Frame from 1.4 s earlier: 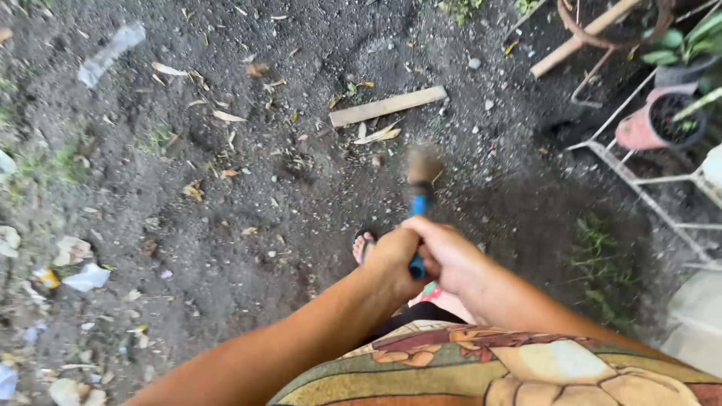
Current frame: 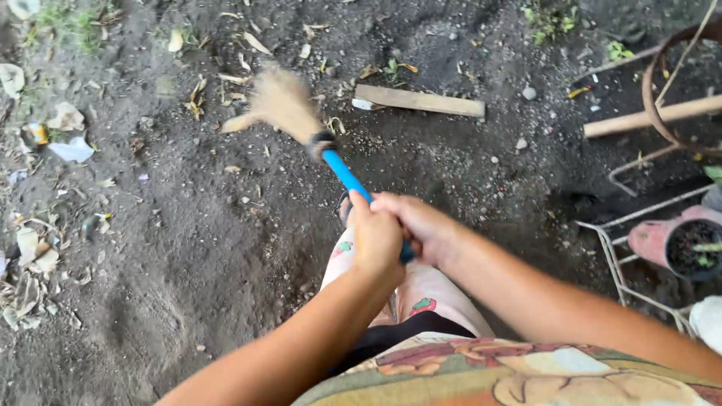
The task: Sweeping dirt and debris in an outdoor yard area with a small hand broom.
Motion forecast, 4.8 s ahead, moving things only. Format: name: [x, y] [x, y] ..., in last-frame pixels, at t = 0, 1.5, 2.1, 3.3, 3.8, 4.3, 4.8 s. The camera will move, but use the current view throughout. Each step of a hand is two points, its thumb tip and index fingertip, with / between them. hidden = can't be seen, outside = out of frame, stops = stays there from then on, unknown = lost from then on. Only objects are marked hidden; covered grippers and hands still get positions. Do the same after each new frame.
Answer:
hand broom with blue handle: [327, 151] [222, 94] [206, 111] [126, 123] [516, 136] [593, 95] [652, 79]
left hand: [384, 208]/[371, 189] [220, 126]/[226, 121] [206, 144]/[215, 141] [186, 175]/[169, 156] [490, 150]/[490, 150] [573, 124]/[580, 128] [614, 93]/[615, 93]
right hand: [373, 204]/[369, 213] [195, 118]/[201, 126] [190, 139]/[199, 147] [160, 172]/[172, 180] [487, 144]/[489, 157] [590, 120]/[580, 128] [633, 62]/[640, 75]

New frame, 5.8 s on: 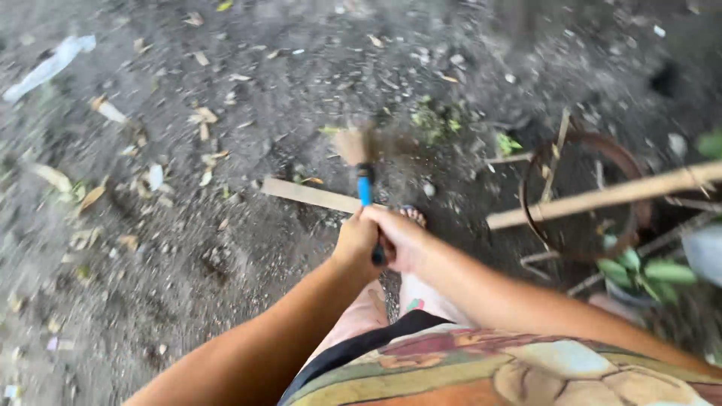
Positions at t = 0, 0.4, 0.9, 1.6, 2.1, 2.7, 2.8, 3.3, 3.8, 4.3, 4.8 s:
hand broom with blue handle: [364, 176] [300, 212] [277, 194] [187, 205] [206, 203] [256, 169] [222, 152] [253, 146] [226, 82] [242, 90] [276, 101]
flat wooden plank: [319, 197] [319, 197] [319, 197] [319, 197] [319, 197] [319, 197] [314, 196] [232, 183] [288, 229] stops
left hand: [375, 210]/[383, 212] [304, 198]/[309, 198] [271, 209]/[276, 206] [223, 217]/[227, 210] [214, 228]/[220, 227] [278, 176]/[281, 181] [257, 162]/[261, 164] [297, 158]/[300, 153] [291, 102]/[283, 91] [289, 117]/[285, 111] [309, 110]/[318, 104]
right hand: [363, 214]/[369, 219] [284, 189]/[296, 198] [246, 209]/[261, 213] [194, 215]/[202, 224] [202, 225]/[214, 233] [258, 180]/[267, 183] [235, 161]/[243, 165] [284, 171]/[296, 174] [274, 105]/[281, 108] [272, 126]/[284, 130] [306, 126]/[317, 124]

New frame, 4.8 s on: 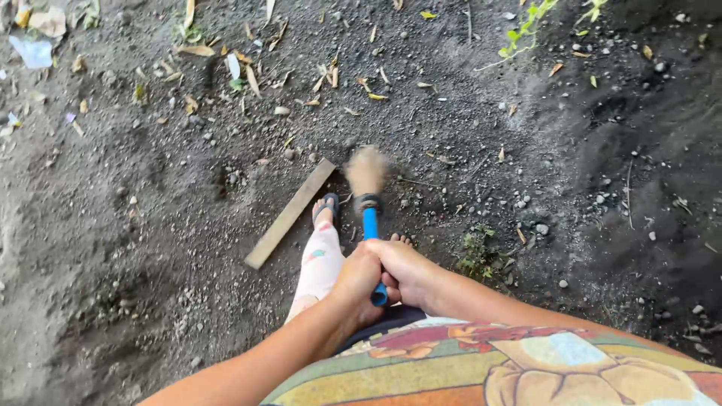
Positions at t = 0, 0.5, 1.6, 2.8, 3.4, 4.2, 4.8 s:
hand broom with blue handle: [369, 208] [394, 211] [370, 199] [462, 209] [428, 98] [519, 112] [490, 57]
left hand: [382, 242]/[393, 247] [391, 242]/[394, 246] [364, 246]/[369, 257] [445, 256]/[449, 236] [437, 153]/[439, 130] [516, 146]/[518, 142] [489, 91]/[493, 93]
right hand: [369, 243]/[378, 252] [373, 240]/[380, 251] [351, 257]/[358, 264] [453, 232]/[445, 240] [435, 133]/[425, 142] [509, 128]/[509, 139] [482, 85]/[479, 88]

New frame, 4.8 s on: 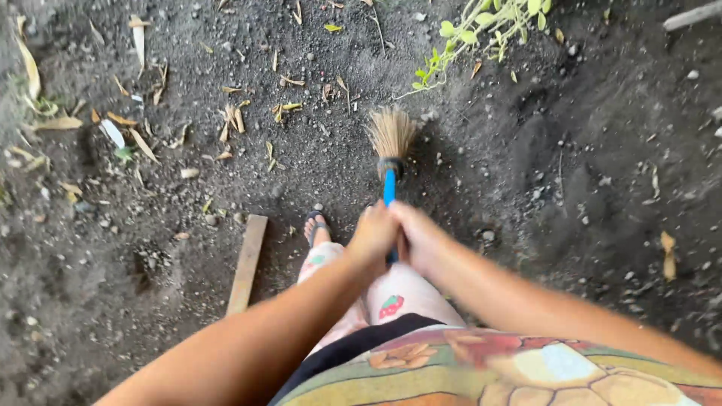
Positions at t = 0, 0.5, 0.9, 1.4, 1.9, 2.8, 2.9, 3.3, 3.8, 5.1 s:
hand broom with blue handle: [390, 174] [283, 137] [199, 196] [159, 139] [34, 81] [228, 61] [243, 87] outside outside outside
left hand: [397, 213]/[402, 215] [298, 166]/[303, 165] [222, 175]/[210, 179] [146, 181]/[150, 170] [57, 140]/[64, 141] [241, 90]/[231, 94] [250, 59]/[242, 62] [200, 31]/outside [230, 8]/[230, 9] outside
right hand: [388, 207]/[385, 214] [284, 158]/[294, 168] [195, 168]/[192, 174] [116, 168]/[103, 176] [35, 135]/[37, 153] [201, 66]/[205, 76] [227, 51]/[230, 61] [184, 17]/[199, 26] outside outside

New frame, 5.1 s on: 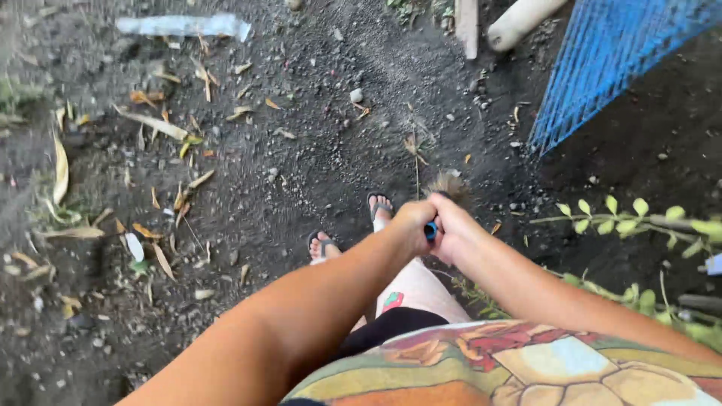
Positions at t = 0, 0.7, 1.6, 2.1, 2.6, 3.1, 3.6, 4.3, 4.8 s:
hand broom with blue handle: [437, 201] [501, 145] [377, 119] [426, 98] [399, 86] [222, 58] [326, 218] [300, 175] [299, 220]
left hand: [440, 207]/[443, 206] [492, 158]/[498, 158] [401, 147]/[409, 150] [414, 91]/[411, 99] [386, 113]/[395, 114] [293, 129]/[283, 120] [335, 180]/[335, 182] [305, 111]/[301, 118] [328, 183]/[335, 192]
right hand: [429, 193]/[434, 207] [483, 144]/[473, 154] [389, 142]/[404, 153] [405, 83]/[414, 93] [377, 100]/[391, 109] [271, 106]/[284, 130] [333, 198]/[348, 205] [298, 164]/[296, 160] [324, 214]/[334, 215]

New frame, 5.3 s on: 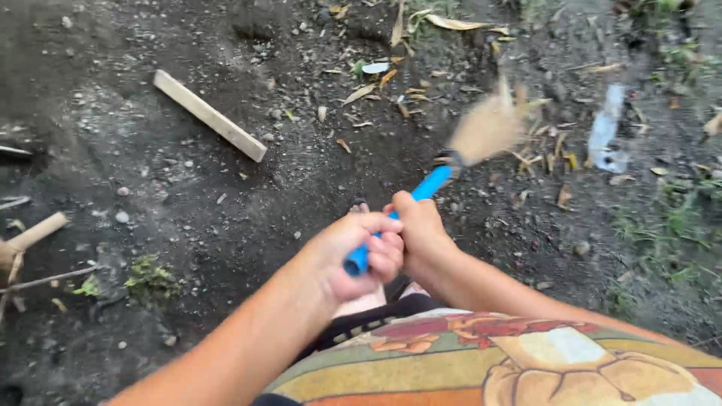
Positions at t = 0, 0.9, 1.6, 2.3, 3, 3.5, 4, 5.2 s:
hand broom with blue handle: [443, 169] [256, 117] [243, 44] [229, 87] [325, 45] [268, 4] [270, 28] [299, 45]
left hand: [397, 223]/[388, 229] [206, 181]/[209, 165] [229, 102]/[216, 103] [270, 120]/[259, 120] [323, 65]/[316, 67] [312, 20]/[304, 19] [279, 98]/[270, 88] [333, 88]/[319, 84]
right hand: [397, 201]/[392, 211] [222, 171]/[219, 189] [213, 90]/[206, 101] [241, 122]/[228, 134] [341, 98]/[334, 95] [288, 32]/[284, 39] [268, 79]/[264, 88] [314, 92]/[305, 92]

